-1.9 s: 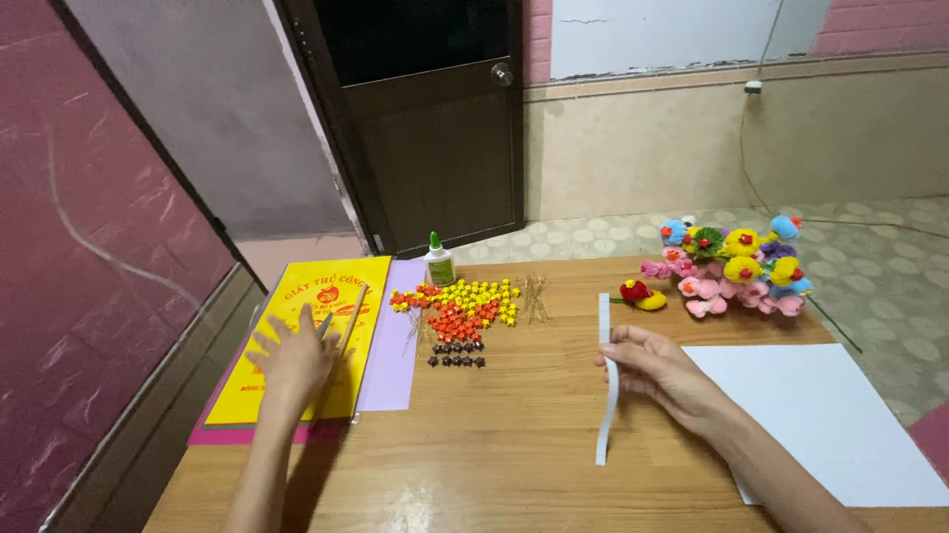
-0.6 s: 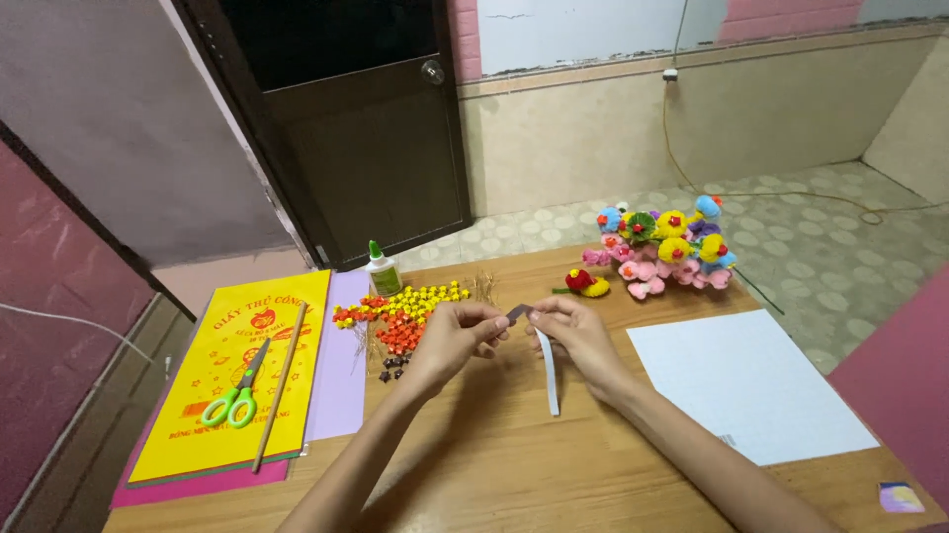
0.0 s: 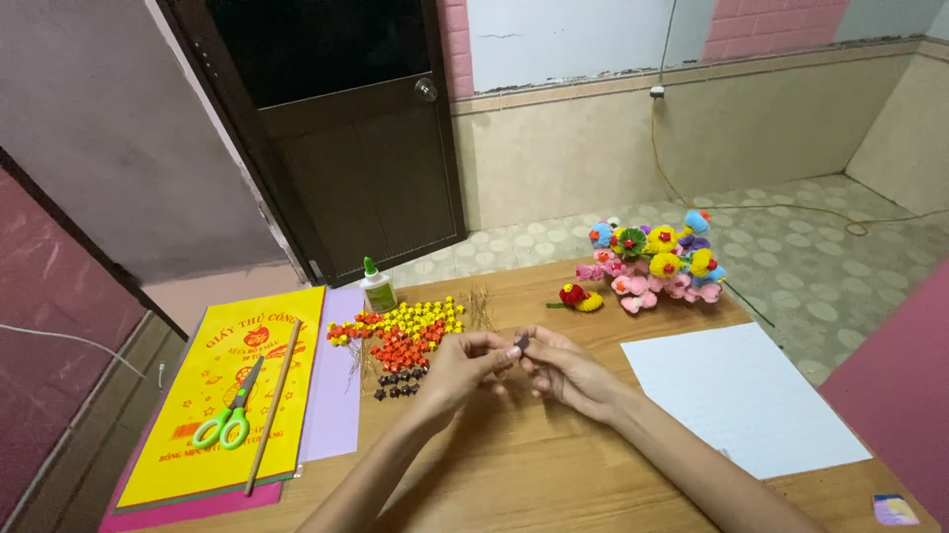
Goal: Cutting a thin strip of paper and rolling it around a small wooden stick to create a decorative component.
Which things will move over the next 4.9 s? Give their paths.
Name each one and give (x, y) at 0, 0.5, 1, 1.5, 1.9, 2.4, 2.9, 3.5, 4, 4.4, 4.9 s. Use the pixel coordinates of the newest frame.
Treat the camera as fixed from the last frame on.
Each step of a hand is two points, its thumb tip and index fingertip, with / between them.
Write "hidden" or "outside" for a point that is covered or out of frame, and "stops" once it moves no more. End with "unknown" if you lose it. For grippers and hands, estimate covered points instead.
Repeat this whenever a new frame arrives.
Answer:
brown and white paper strip: (522, 343) (517, 355) (515, 365) (515, 367) (528, 365) (517, 352) (517, 359) (520, 369) (500, 364) (508, 352) (515, 345)
left hand: (520, 354)/(520, 352) (502, 341)/(498, 340) (505, 353)/(499, 354) (506, 359)/(498, 356) (516, 355)/(513, 338) (504, 351)/(516, 355) (515, 351)/(516, 359) (506, 355)/(504, 363) (489, 366)/(491, 362) (497, 355)/(506, 341) (506, 350)/(509, 352)
right hand: (522, 344)/(514, 337) (513, 349)/(503, 343) (509, 360)/(502, 354) (509, 351)/(503, 356) (517, 338)/(510, 350) (517, 341)/(516, 338) (514, 343)/(511, 352) (514, 344)/(512, 335) (516, 365)/(508, 357) (520, 355)/(516, 347) (528, 345)/(524, 343)

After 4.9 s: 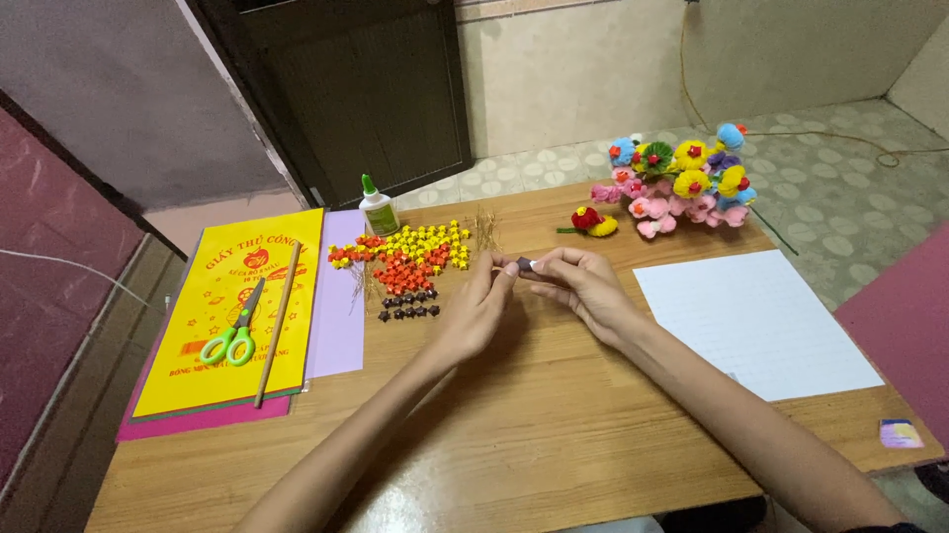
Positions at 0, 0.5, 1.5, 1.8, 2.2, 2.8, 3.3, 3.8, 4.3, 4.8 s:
brown and white paper strip: (523, 266) (520, 267) (525, 263) (528, 265) (530, 272) (516, 297) (521, 296) (531, 269) (496, 254) (509, 255)
left hand: (513, 271)/(517, 274) (514, 270)/(517, 274) (519, 265)/(524, 248) (516, 259)/(525, 242) (526, 283)/(530, 263) (523, 271)/(521, 258) (511, 257)/(509, 254) (522, 266)/(520, 253) (515, 262)/(515, 269) (522, 265)/(525, 273)
right hand: (536, 267)/(533, 266) (529, 274)/(528, 269) (533, 271)/(533, 267) (536, 270)/(535, 268) (540, 269)/(537, 271) (530, 264)/(519, 263) (523, 273)/(518, 255) (528, 260)/(524, 247) stops

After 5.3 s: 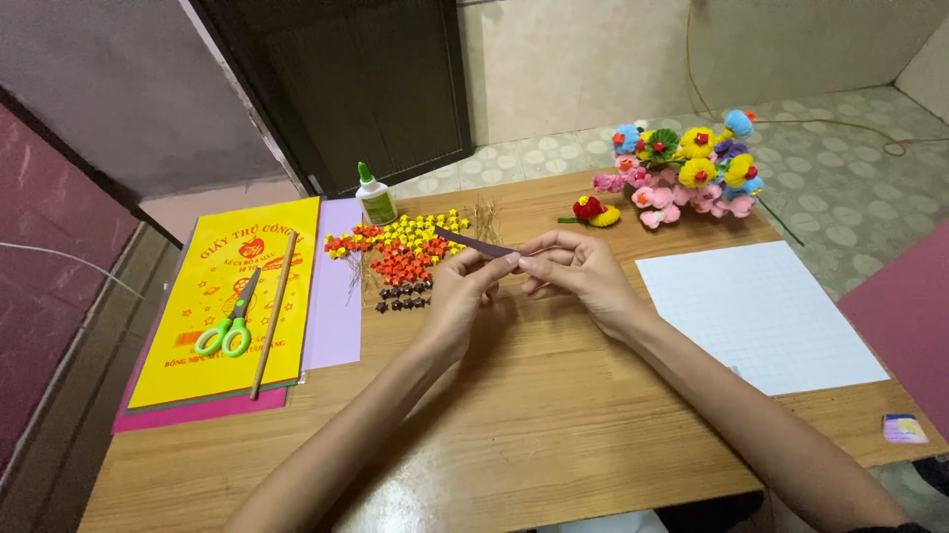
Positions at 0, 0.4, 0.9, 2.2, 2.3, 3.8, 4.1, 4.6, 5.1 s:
left hand: (519, 256)/(513, 261) (509, 257)/(507, 267) (512, 259)/(508, 275) (511, 258)/(511, 258) (510, 260)/(511, 260) (511, 255)/(499, 274) (512, 255)/(501, 276) (523, 262)/(515, 277) (522, 255)/(514, 270)

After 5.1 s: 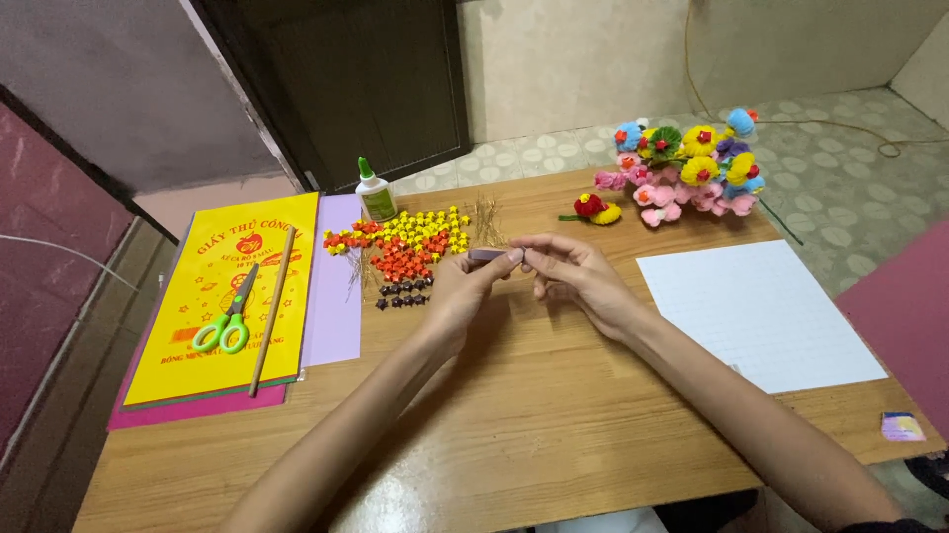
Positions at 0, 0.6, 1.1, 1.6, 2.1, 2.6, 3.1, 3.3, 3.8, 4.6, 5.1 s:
brown and white paper strip: (503, 255) (515, 256) (528, 255) (518, 257) (527, 254) (529, 258) (525, 261) (519, 255) (526, 249) (518, 260) (525, 263)
left hand: (523, 252)/(515, 268) (513, 253)/(519, 271) (532, 258)/(534, 249) (537, 260)/(532, 251) (525, 257)/(524, 253) (516, 259)/(524, 261) (526, 264)/(525, 268) (525, 261)/(521, 264) (519, 260)/(516, 246) (515, 268)/(517, 260) (520, 274)/(524, 262)

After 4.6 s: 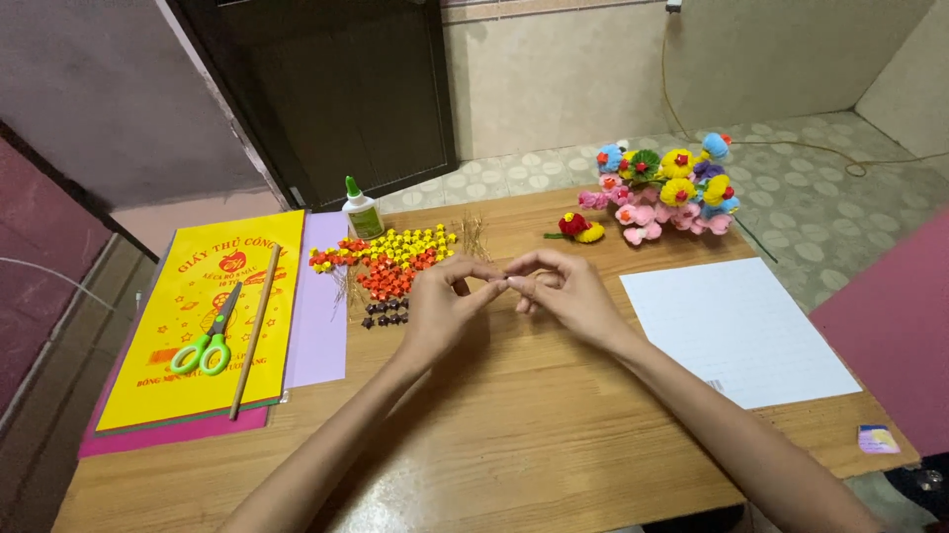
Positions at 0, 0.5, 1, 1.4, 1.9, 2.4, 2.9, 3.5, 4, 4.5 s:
green-handled scissors: (214, 333) (214, 333) (214, 333) (214, 333) (214, 333) (212, 327) (212, 322) (355, 309) (485, 324) (480, 321)
left hand: (501, 287)/(503, 278) (505, 293)/(510, 281) (504, 289)/(506, 281) (512, 302)/(502, 285) (479, 288)/(480, 287) (212, 349)/(194, 355) (186, 352)/(177, 345) (359, 333)/(359, 327) (473, 362)/(458, 376) (464, 359)/(456, 375)
right hand: (510, 282)/(505, 266) (511, 277)/(505, 265) (516, 281)/(502, 269) (516, 281)/(506, 271) (506, 286)/(500, 284) (511, 283)/(504, 286) (517, 277)/(513, 284) (526, 266)/(524, 274) (526, 263)/(538, 274) (524, 265)/(535, 274)

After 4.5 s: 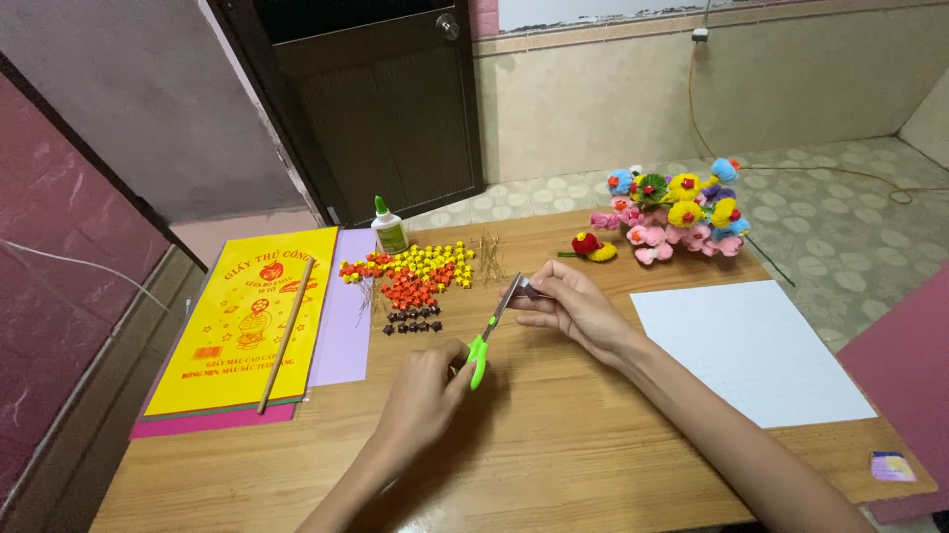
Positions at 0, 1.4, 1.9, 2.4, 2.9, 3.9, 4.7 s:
green-handled scissors: (488, 329) (256, 332) stops
left hand: (474, 365)/(466, 380) (601, 481)/(624, 436) (524, 360)/(515, 333) (504, 343)/(501, 338) (508, 328)/(512, 325) (324, 296)/(317, 280) (380, 339)/(380, 335)

